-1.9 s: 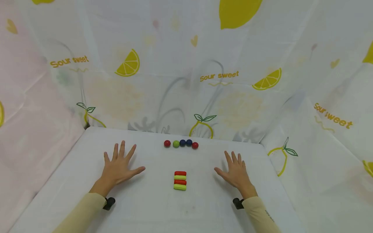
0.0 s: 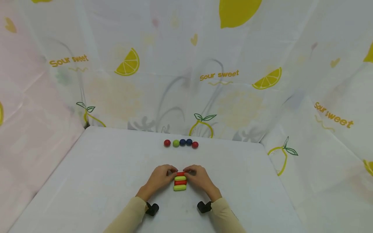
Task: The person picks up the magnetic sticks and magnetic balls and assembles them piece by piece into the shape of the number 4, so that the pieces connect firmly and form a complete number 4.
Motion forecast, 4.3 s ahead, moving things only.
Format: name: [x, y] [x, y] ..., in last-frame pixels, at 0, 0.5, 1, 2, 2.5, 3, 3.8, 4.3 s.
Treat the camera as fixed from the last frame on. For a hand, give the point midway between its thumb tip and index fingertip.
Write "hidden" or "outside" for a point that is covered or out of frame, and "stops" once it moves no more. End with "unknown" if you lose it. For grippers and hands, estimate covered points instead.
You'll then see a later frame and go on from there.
red magnetic stick: [180, 174] [181, 173] [181, 168] [181, 159] stops
left hand: [173, 174] [174, 174] [175, 169] [176, 160] [176, 161] [172, 155] [164, 142] [165, 144]
right hand: [180, 173] [181, 172] [180, 169] [181, 161] stops

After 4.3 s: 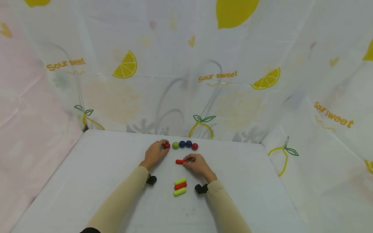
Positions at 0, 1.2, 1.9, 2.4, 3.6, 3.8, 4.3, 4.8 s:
red magnetic ball: [167, 146] [169, 154] [169, 160] stops
left hand: [165, 146] [167, 156] [167, 161] stops
right hand: [180, 164] [180, 164] [180, 163] [180, 162] [191, 144] [191, 145] stops

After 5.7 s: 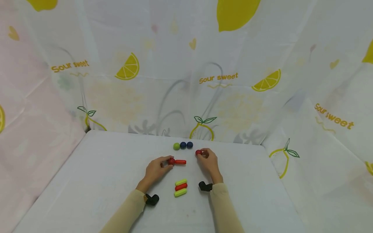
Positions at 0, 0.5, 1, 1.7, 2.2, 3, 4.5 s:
red magnetic ball: [199, 153] [197, 158] [195, 161] [191, 162] [190, 162] [189, 164] [179, 169]
right hand: [196, 153] [195, 159] [193, 161] [188, 163] [188, 163] [187, 165] [179, 171]

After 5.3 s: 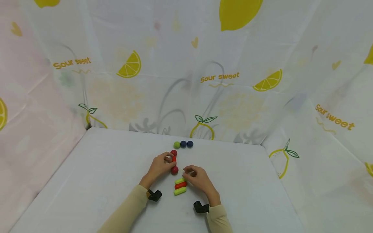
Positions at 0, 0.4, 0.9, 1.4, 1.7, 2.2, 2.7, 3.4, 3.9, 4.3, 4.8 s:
yellow-green magnetic stick: [180, 181] [180, 181] [180, 180] [180, 179] [182, 178] [183, 175] [183, 173] stops

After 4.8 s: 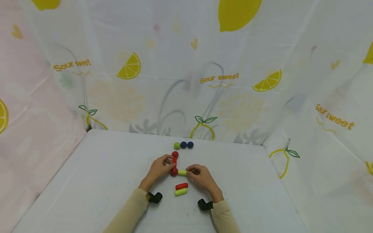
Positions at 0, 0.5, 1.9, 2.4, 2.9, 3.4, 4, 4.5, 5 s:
right hand: [183, 173] [182, 171] [185, 163] [187, 159] [189, 155] [190, 152] [188, 145] stops

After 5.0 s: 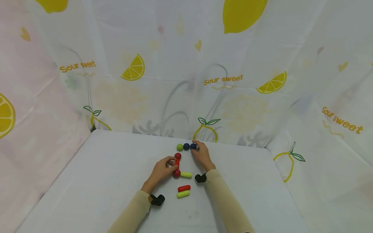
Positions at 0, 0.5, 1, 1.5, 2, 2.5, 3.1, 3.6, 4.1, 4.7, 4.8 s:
dark blue magnetic ball: [193, 146] [194, 147] [196, 149] [195, 156] [197, 165] [198, 171] [196, 174] stops
right hand: [189, 146] [190, 147] [192, 148] [191, 155] [192, 165] [194, 172] [192, 175] [192, 174] [192, 174] [194, 173] [195, 172]

